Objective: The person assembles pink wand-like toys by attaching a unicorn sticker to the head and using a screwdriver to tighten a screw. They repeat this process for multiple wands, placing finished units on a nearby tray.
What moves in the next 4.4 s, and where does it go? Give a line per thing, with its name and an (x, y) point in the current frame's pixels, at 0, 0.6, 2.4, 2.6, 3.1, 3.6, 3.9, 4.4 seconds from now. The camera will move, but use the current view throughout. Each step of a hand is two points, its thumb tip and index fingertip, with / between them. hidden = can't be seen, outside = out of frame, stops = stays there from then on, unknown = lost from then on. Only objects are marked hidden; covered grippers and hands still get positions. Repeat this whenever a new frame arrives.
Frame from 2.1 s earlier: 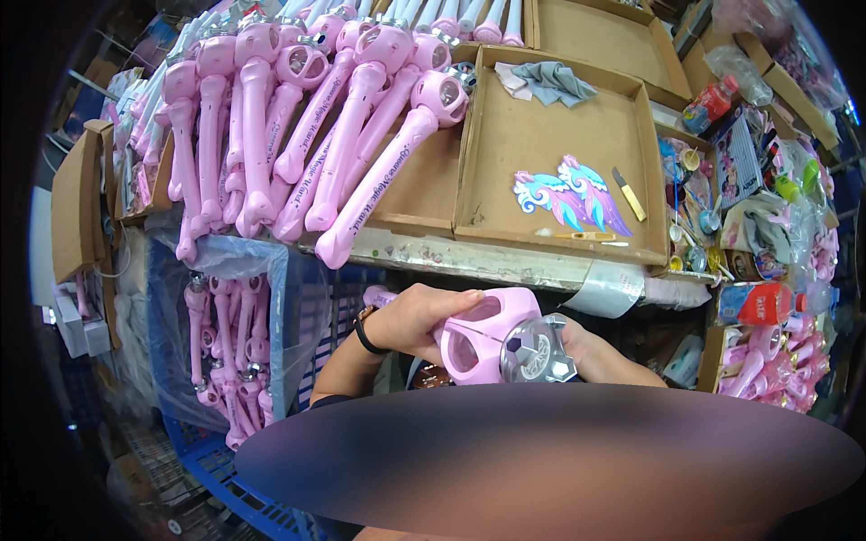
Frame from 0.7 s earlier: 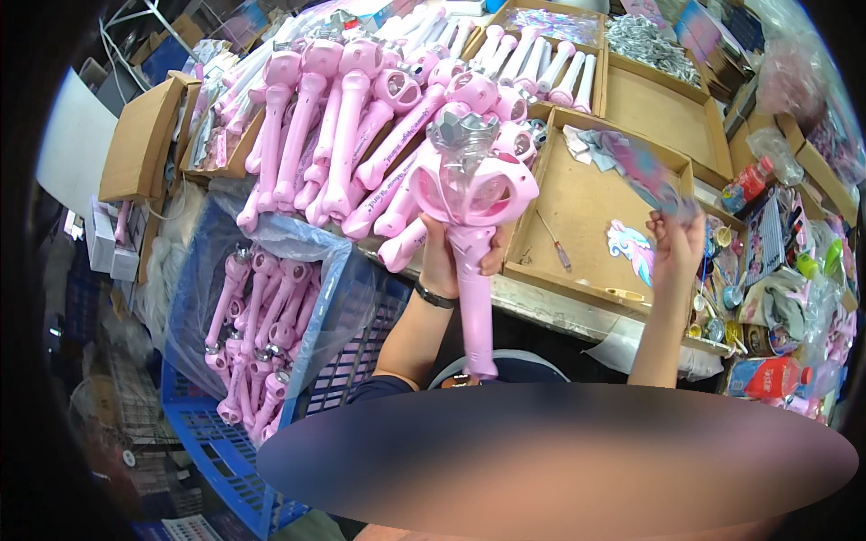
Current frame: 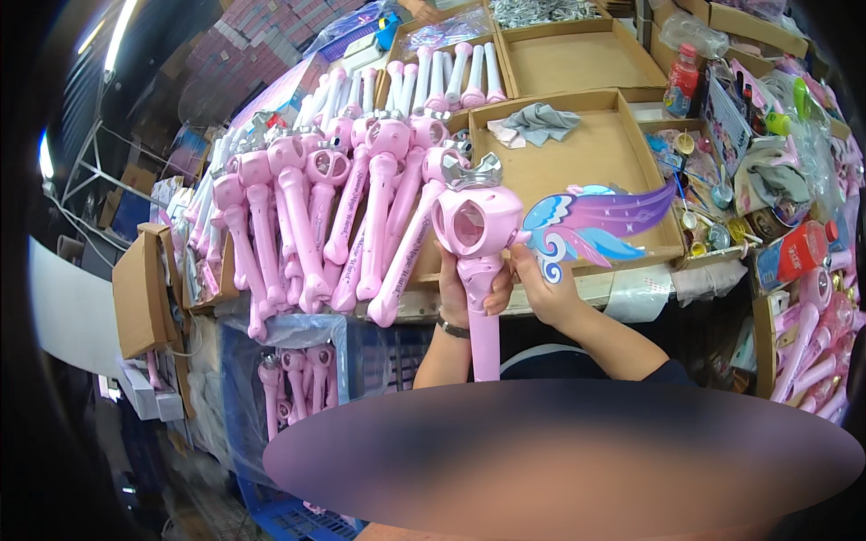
pink toy wand with silver crown: (479, 268) (484, 272) (474, 268) (454, 241) (546, 68) stops
pink toy wand with silver crown: (241, 241) (241, 241) (241, 241) (241, 241) (241, 241) (241, 241) (239, 238) (266, 266)
purple and blue wing decoration: (593, 226) (585, 218) (583, 187) (588, 201) stops
left hand: (423, 243)/(498, 273) (434, 251)/(512, 262) (497, 265)/(475, 246) (467, 224)/(445, 201) (494, 331)/(487, 307) (274, 278)/(255, 268) (253, 261)/(237, 264) (267, 295)/(292, 284)
right hand: (515, 251)/(511, 262) (521, 252)/(515, 262) (557, 220)/(545, 246) (522, 308)/(516, 275) (557, 112)/(561, 130) (556, 134)/(565, 116) (617, 207)/(620, 206) (526, 245)/(537, 234)

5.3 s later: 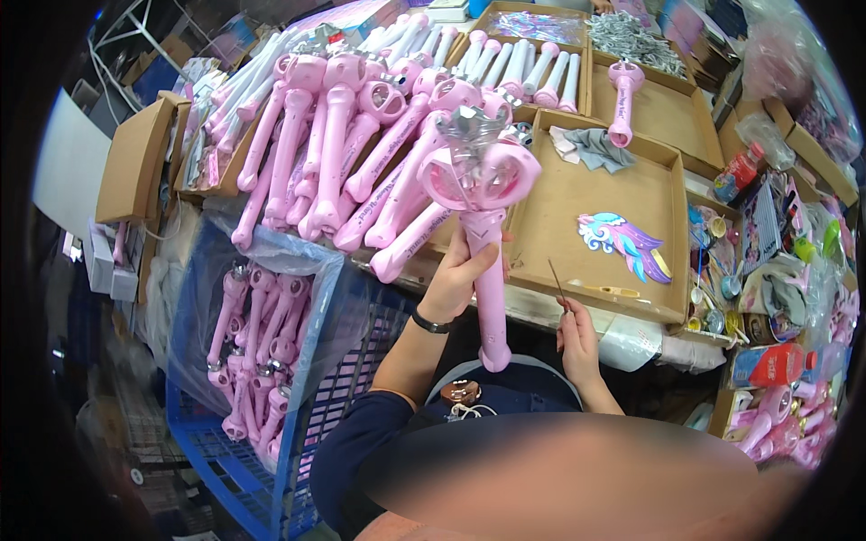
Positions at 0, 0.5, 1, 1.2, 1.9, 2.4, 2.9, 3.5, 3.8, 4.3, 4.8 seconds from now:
pink toy wand with silver crown: (484, 237) (458, 248) (470, 254) (472, 251) (488, 258) (491, 269) (497, 294) (495, 291) (496, 286) (495, 279) (503, 283)
small screwdriver: (563, 298) (556, 301) (556, 304) (560, 300) (560, 280) (568, 280) (566, 302) (559, 301) (562, 308) (567, 313) (568, 318)
left hand: (491, 246)/(492, 220) (399, 215)/(489, 232) (432, 224)/(489, 226) (430, 220)/(489, 227) (484, 241)/(500, 229) (516, 282)/(503, 241) (517, 310)/(499, 247) (515, 299)/(502, 247) (514, 296)/(504, 258) (518, 295)/(506, 260) (524, 302)/(512, 261)
right hand: (568, 316)/(560, 300) (560, 318)/(557, 296) (558, 324)/(554, 304) (563, 321)/(563, 298) (569, 293)/(569, 276) (574, 290)/(576, 281) (570, 298)/(561, 312) (562, 305)/(562, 303) (572, 308)/(571, 305) (565, 323)/(573, 310) (567, 327)/(574, 316)

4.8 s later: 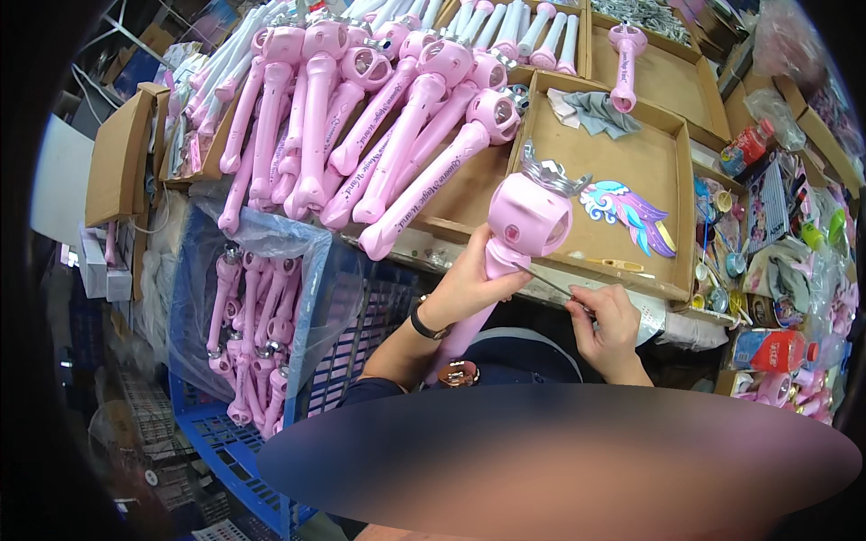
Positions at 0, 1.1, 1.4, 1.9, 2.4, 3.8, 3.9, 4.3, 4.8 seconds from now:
pink toy wand with silver crown: (501, 261) (500, 267) (500, 273) (455, 241) (489, 248) (469, 251) (471, 250) (484, 256) (496, 261)
purple and blue wing decoration: (625, 208) (625, 208) (625, 208) (625, 208) (625, 208) (611, 192) (596, 185) (568, 211) (637, 225)
small screwdriver: (570, 296) (555, 299) (551, 305) (581, 281) (605, 244) (536, 215) stops
left hand: (523, 277)/(510, 233) (519, 281)/(501, 235) (519, 289)/(503, 240) (429, 219)/(474, 225) (465, 200)/(530, 229) (438, 198)/(525, 219) (446, 196)/(530, 225) (455, 201)/(536, 212) (469, 206)/(534, 231)
right hand: (569, 305)/(577, 294) (556, 303)/(557, 306) (559, 302)/(560, 330) (579, 296)/(572, 299) (561, 248)/(585, 244) (598, 203)/(596, 194) (581, 222)/(579, 220) (564, 252)/(561, 250) (583, 245)/(568, 256)

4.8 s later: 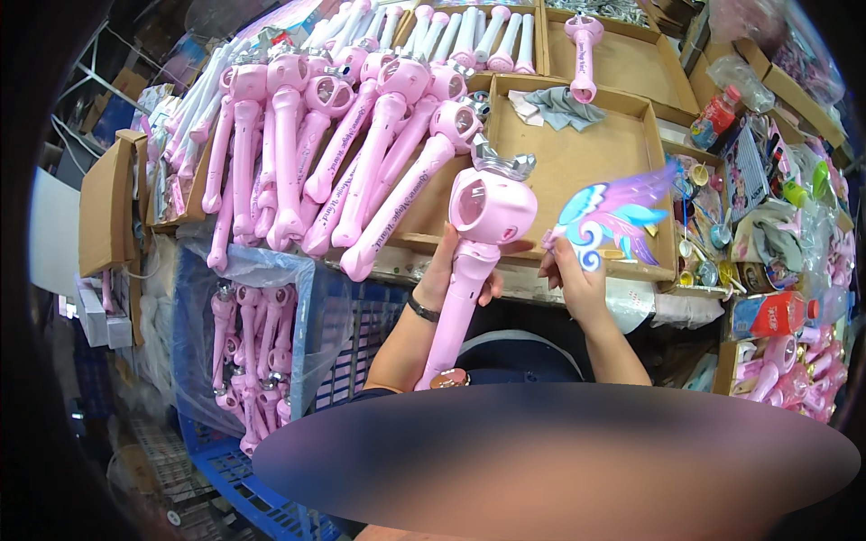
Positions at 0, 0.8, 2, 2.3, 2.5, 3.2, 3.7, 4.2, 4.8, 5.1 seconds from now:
pink toy wand with silver crown: (472, 268) (477, 264) (492, 269) (489, 270) (485, 269) (437, 265) (419, 265) (443, 262) stops
purple and blue wing decoration: (609, 212) (597, 223) (611, 244) (605, 242) (605, 233) (605, 181) (580, 158) stops
small screwdriver: (504, 218) (504, 218) (504, 218) (504, 218) (504, 218) (504, 218) (497, 225) (493, 266) (512, 252) (524, 253)
left hand: (438, 218)/(507, 233) (458, 230)/(500, 251) (515, 276)/(493, 244) (511, 281)/(491, 250) (506, 277)/(488, 245) (444, 258)/(455, 236) (371, 229)/(442, 233) (397, 223)/(469, 241) (403, 228)/(458, 231) (419, 236)/(447, 228)
right hand: (556, 240)/(543, 253) (543, 261)/(533, 286) (535, 258)/(526, 264) (534, 257)/(526, 268) (538, 260)/(531, 281) (564, 202)/(557, 231) (514, 224)/(504, 219) (503, 278)/(509, 269) (523, 262)/(540, 248) (534, 252)/(554, 261)

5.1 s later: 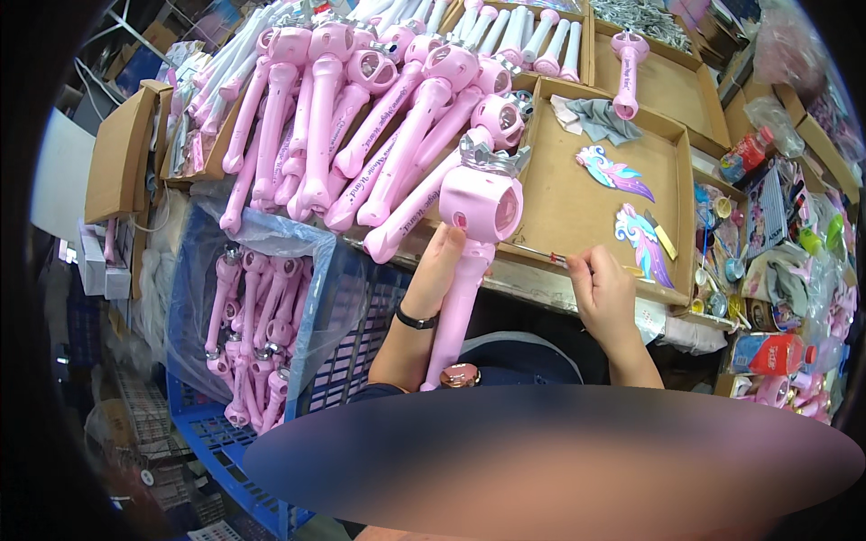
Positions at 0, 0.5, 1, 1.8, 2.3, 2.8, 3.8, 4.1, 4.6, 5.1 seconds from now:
pink toy wand with silver crown: (472, 257) (444, 255) (468, 232) (493, 232) (469, 221) (500, 216) (513, 214) (509, 216) (489, 214) (495, 220)
small screwdriver: (559, 258) (578, 282) (593, 262) (571, 159) hidden hidden hidden hidden (569, 248) (561, 248)
left hand: (454, 226)/(479, 222) (462, 270)/(460, 239) (487, 256)/(489, 221) (512, 258)/(514, 222) (471, 225)/(492, 195) (517, 229)/(520, 201) (522, 230)/(531, 206) (523, 237)/(529, 214) (443, 177)/(505, 165) (467, 188)/(503, 166)
right hand: (565, 259)/(582, 270) (583, 291)/(598, 301) (616, 269)/(599, 255) (554, 191)/(571, 156) (506, 284)/(524, 237) (501, 318)/(516, 281) (505, 320)/(519, 285) (506, 319)/(519, 284) (570, 272)/(572, 253) (566, 271)/(576, 256)

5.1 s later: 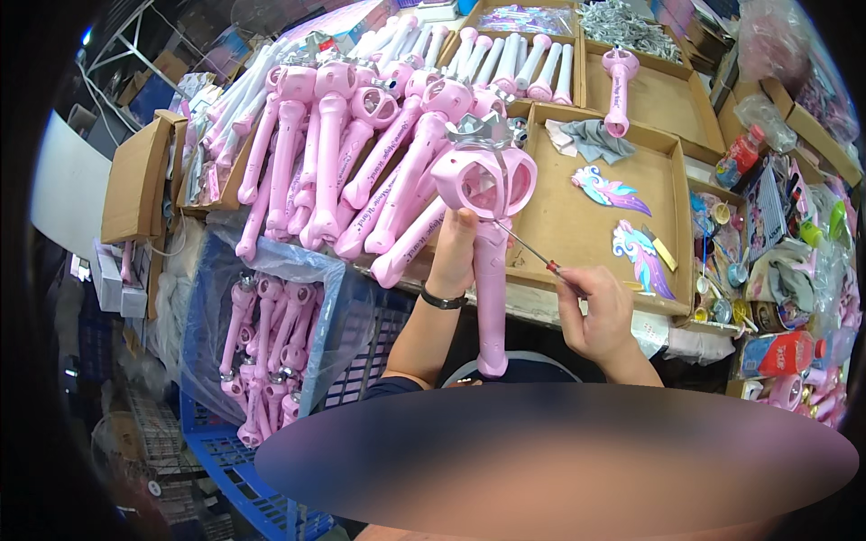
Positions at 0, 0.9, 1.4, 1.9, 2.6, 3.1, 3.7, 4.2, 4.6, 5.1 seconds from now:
pink toy wand with silver crown: (490, 243) (479, 250) (464, 236) (502, 223) (494, 227) (491, 238) (472, 235) (477, 238) (478, 243) (464, 243)
small screwdriver: (549, 265) (560, 264) hidden hidden hidden hidden (540, 247) (558, 238) (555, 242) (587, 264)
left hand: (460, 215)/(496, 192) (517, 240)/(465, 186) (420, 218)/(475, 189) (521, 249)/(518, 217) (476, 224)/(517, 203) (452, 219)/(507, 205) (421, 199)/(493, 188) (459, 230)/(472, 200) (459, 232)/(471, 202) (407, 212)/(484, 209)
right hand: (557, 287)/(564, 271) (566, 275)/(573, 267) (510, 350)/(529, 293) (504, 347)/(520, 308) (505, 350)/(516, 314) (503, 358)/(509, 319) (548, 270)/(555, 250) (573, 243)/(572, 242) (566, 250)/(566, 243) (594, 286)/(582, 278)

